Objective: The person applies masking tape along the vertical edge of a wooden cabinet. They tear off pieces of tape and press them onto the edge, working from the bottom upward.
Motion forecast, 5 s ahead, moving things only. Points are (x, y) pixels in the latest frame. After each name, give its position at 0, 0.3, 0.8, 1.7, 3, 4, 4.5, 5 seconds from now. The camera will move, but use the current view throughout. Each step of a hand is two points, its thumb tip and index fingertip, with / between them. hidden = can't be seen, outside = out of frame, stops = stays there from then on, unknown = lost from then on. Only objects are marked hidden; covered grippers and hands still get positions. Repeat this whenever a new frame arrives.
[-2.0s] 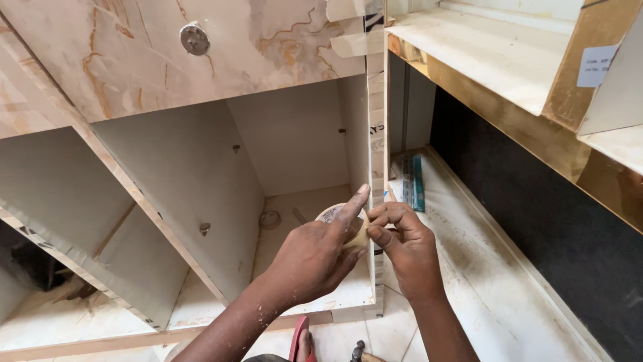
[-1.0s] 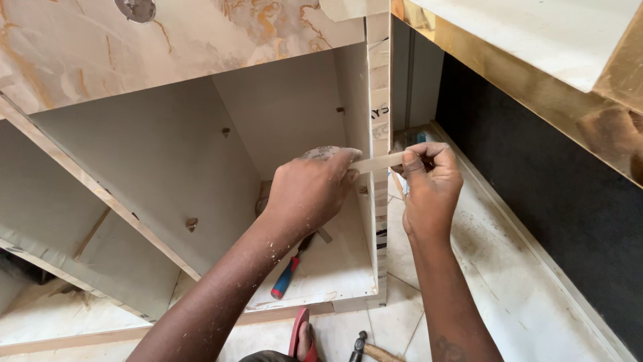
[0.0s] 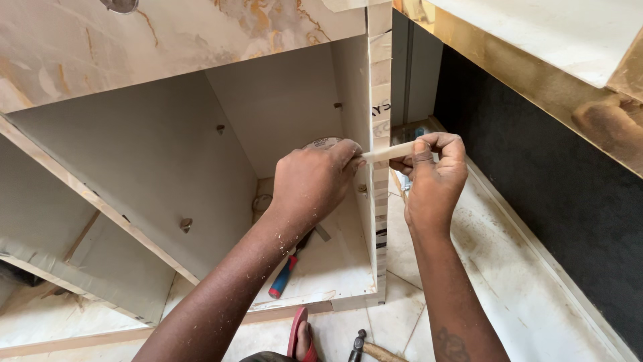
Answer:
roll of masking tape: (328, 148) (327, 143) (329, 133) hidden (245, 177) outside outside outside
left hand: (359, 160)/(352, 158) (360, 158)/(350, 155) (359, 154)/(347, 150) (354, 139)/(349, 132) (251, 186)/(208, 135) outside outside outside
right hand: (419, 139)/(421, 140) (411, 136)/(416, 136) (391, 127)/(392, 121) (372, 142)/(396, 144) (356, 141)/(400, 132) outside outside outside

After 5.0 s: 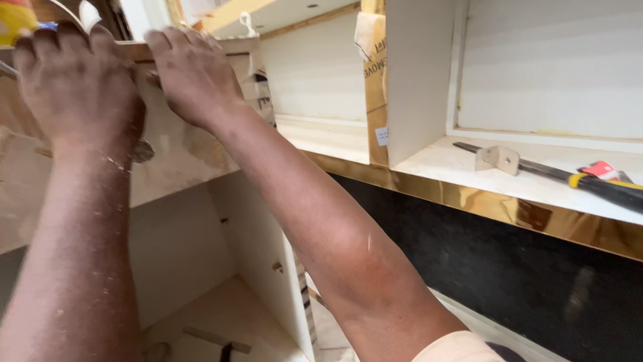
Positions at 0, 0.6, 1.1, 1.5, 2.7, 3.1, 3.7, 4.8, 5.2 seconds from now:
roll of masking tape: (68, 18) outside outside outside hidden (126, 217) (127, 215) (134, 227) (129, 215)
left hand: (100, 67)/(84, 57) (102, 52)/(75, 29) (87, 51)/(84, 46) (100, 39)/(74, 30) (73, 106)/(68, 105) (72, 189)/(85, 204) (79, 178)/(86, 197) (97, 209)/(104, 227) (96, 194)/(93, 222)
right hand: (150, 75)/(154, 36) (125, 35)/(145, 44) (122, 49)/(139, 40) (123, 38)/(138, 23) (185, 110)/(205, 101) (210, 148)/(196, 150) (206, 147)/(203, 148) (218, 160)/(217, 169) (216, 147)/(211, 160)

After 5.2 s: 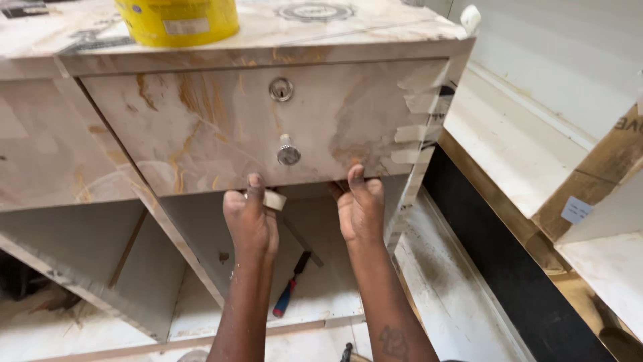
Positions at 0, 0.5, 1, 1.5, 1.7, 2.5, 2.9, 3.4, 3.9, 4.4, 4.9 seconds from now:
roll of masking tape: (271, 200) (276, 199) (276, 228) (354, 171) (358, 166) (379, 126) (384, 129) (373, 134) (459, 156) (428, 159) (420, 165)
left hand: (252, 179)/(246, 196) (253, 180)/(250, 194) (335, 198)/(321, 194) (402, 128)/(387, 98) (413, 125)/(388, 95) (441, 82)/(401, 49) (420, 75)/(407, 47) (408, 133)/(433, 102) (490, 202)/(531, 153) (464, 179)/(434, 102) (458, 181)/(423, 105)
right hand: (359, 168)/(349, 172) (359, 166)/(344, 162) (372, 195)/(372, 197) (410, 143)/(436, 137) (403, 142)/(431, 133) (411, 149)/(425, 129) (471, 111)/(442, 77) (474, 92)/(461, 83) (551, 132)/(482, 128) (486, 96)/(495, 60) (484, 56)/(482, 20)

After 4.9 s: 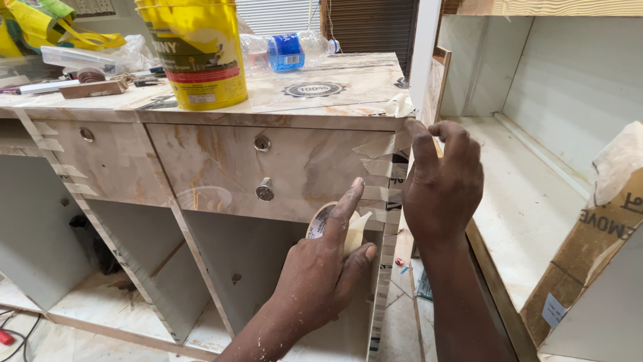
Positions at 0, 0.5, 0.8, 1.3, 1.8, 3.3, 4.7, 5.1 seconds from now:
roll of masking tape: (336, 229) (291, 186) (285, 118) (317, 107) (315, 99) (322, 160) (432, 231) (461, 230)
crumpled scrap of masking tape: (401, 106) (401, 106) (401, 106) (401, 106) (401, 106) (401, 106) (400, 104) (382, 162)
left hand: (370, 252)/(348, 182) (335, 207)/(339, 161) (374, 144)/(355, 92) (406, 129)/(382, 107) (381, 129)/(377, 109) (356, 183)/(361, 120) (387, 81)/(379, 94) (369, 159)/(374, 148)
right hand: (423, 150)/(410, 122) (419, 155)/(432, 166) (422, 156)/(430, 151) (405, 164)/(414, 151) (408, 161)/(415, 146) (438, 165)/(432, 155) (440, 246)/(431, 241) (433, 246)/(457, 235)

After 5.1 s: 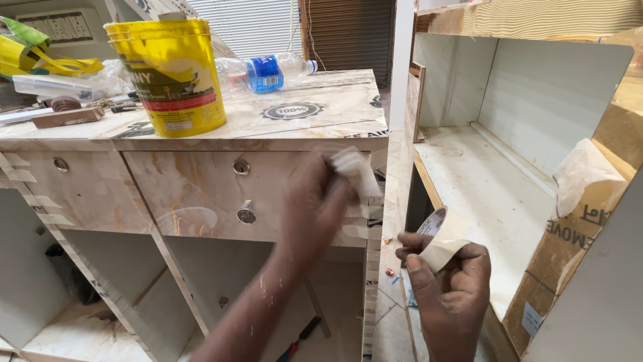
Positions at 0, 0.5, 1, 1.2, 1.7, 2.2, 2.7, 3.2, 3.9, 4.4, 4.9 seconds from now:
roll of masking tape: (440, 239) (419, 250) (388, 261) (380, 270) (403, 262) (383, 269) (386, 261) (405, 254) (405, 221) (403, 182) (418, 169)
crumpled scrap of masking tape: (359, 176) (382, 264) (367, 282) (363, 284) (379, 286) (351, 283) hidden hidden hidden hidden hidden
left hand: (346, 173)/(351, 162) (370, 280)/(386, 257) (354, 282)/(352, 259) (352, 280)/(348, 266) (369, 294)/(371, 282) (342, 271)/(350, 269) (342, 278)/(352, 263) (331, 277)/(330, 264) (377, 228)/(370, 218) (367, 175)/(358, 174) (355, 159)/(343, 160)
right hand: (414, 257)/(438, 244) (398, 262)/(419, 250) (377, 284)/(390, 261) (377, 295)/(386, 269) (386, 286)/(404, 273) (363, 296)/(378, 278) (371, 291)/(381, 271) (381, 284)/(399, 268) (386, 250)/(403, 229) (379, 196)/(386, 170) (388, 166)/(402, 159)

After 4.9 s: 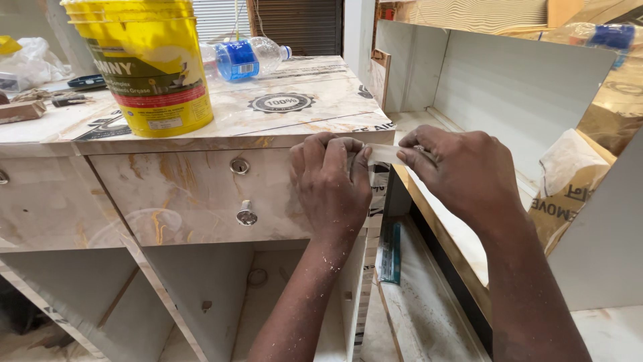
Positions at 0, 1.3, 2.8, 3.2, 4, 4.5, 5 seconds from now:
roll of masking tape: (427, 156) (427, 142) (425, 137) hidden hidden (439, 134) (425, 123)
left hand: (368, 149)/(356, 151) (372, 139)/(355, 142) (374, 136)/(364, 134) (353, 134)/(357, 125) (363, 136)/(360, 127) (415, 133)/(403, 119) (405, 135)/(394, 132)
right hand: (399, 155)/(410, 147) (396, 138)/(406, 131) (398, 138)/(400, 126) (401, 140)/(400, 122) (410, 139)/(404, 123) (416, 139)/(420, 121) (415, 133)/(423, 120)

